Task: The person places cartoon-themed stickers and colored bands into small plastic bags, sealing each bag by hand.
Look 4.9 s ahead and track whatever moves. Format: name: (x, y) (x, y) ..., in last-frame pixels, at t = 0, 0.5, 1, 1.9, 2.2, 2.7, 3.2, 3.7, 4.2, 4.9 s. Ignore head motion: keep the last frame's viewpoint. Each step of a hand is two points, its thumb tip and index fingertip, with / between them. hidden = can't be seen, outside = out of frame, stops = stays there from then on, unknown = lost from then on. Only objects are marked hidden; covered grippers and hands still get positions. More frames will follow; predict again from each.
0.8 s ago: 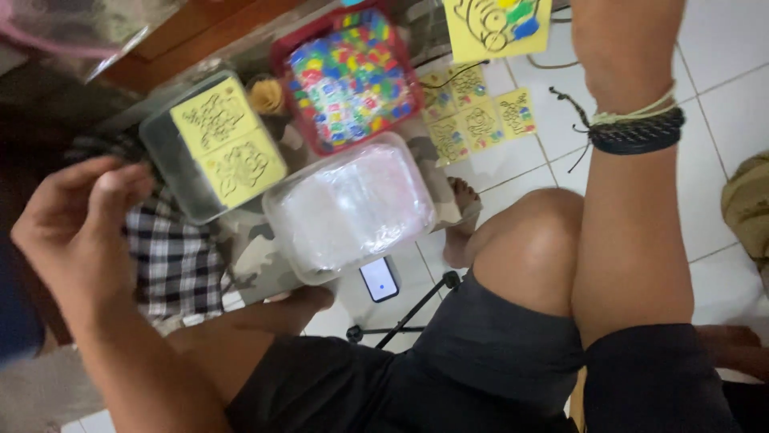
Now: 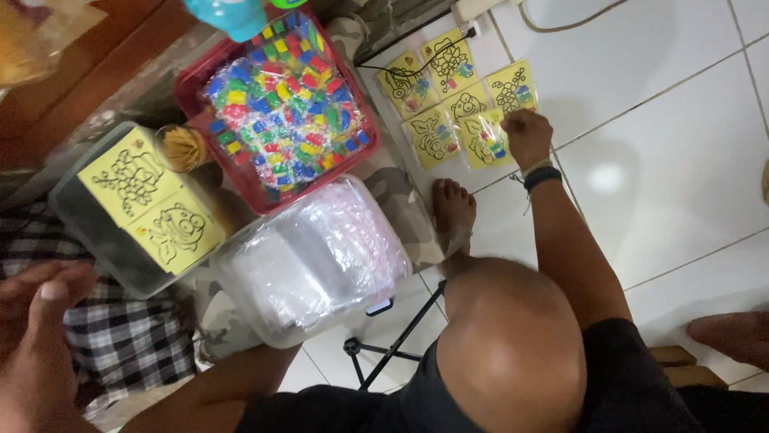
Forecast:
bagged yellow cartoon card with colored pieces: (487, 138) (469, 117) (468, 119) (427, 155) (427, 155) (427, 155) (427, 155) (427, 155) hidden hidden
small clear plastic bag: hidden hidden hidden hidden hidden hidden (304, 256) (222, 315) (155, 307) (121, 306)
left hand: (58, 287)/(52, 277) (123, 266)/(121, 257) (145, 253)/(137, 241) (152, 248)/(141, 225) (164, 257)/(155, 235) (157, 307)/(145, 276) (144, 314)/(129, 281) (213, 328)/(167, 273) (143, 321)/(118, 308) (164, 366)/(148, 311)
right hand: (506, 125)/(506, 122) (489, 106)/(487, 97) (489, 110)/(483, 103) (461, 131)/(450, 126) (415, 63)/(408, 49) (307, 251)/(329, 232) (307, 257)/(319, 247) (236, 315)/(254, 314) (194, 326)/(199, 310) (152, 316)/(129, 264)

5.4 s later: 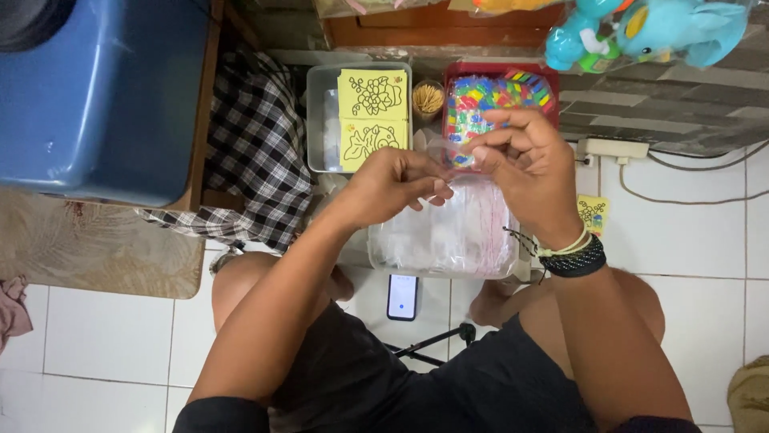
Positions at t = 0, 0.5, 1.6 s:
small clear plastic bag: (452, 161) (442, 151) (300, 56)
left hand: (439, 188)/(447, 183) (434, 181)/(438, 169) (291, 104)/(290, 84)
right hand: (474, 152)/(487, 119) (454, 177)/(457, 168) (380, 120)/(383, 109)

